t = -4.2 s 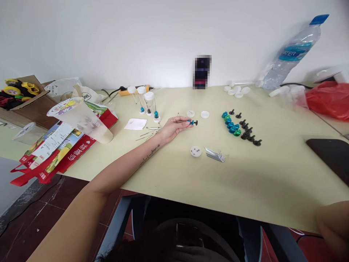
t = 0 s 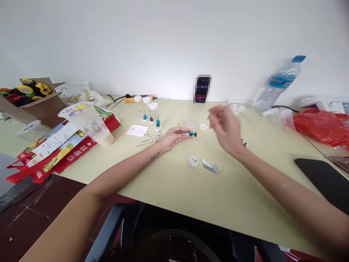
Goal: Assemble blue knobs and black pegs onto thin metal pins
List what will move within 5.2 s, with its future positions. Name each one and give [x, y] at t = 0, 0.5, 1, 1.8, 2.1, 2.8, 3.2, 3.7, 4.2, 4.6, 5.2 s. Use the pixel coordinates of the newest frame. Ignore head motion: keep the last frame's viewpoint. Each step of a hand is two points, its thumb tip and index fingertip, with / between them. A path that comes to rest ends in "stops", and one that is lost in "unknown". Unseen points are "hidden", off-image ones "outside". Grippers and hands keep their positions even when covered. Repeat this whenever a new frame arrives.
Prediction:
right hand: [210, 119]/[207, 114] [197, 139]/[197, 136] [198, 136]/[196, 142] [198, 136]/[199, 145] [196, 139]/[197, 139] [197, 140]/[198, 138] [197, 138]/[199, 144] [202, 133]/[200, 141] [200, 135]/[197, 146] [202, 135]/[198, 143] [197, 137]/[200, 146]

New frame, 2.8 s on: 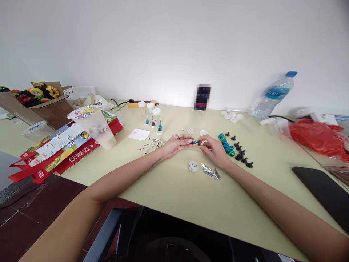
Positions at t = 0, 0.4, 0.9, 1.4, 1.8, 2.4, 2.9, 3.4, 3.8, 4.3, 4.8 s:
right hand: [198, 146]/[199, 143] [198, 143]/[199, 149] [203, 139]/[200, 147] [201, 141]/[198, 151] [203, 141]/[199, 148] [198, 142]/[200, 152] [197, 143]/[200, 151] [198, 144]/[199, 150] [197, 144]/[199, 149] [200, 141]/[200, 150] [201, 140]/[200, 150]

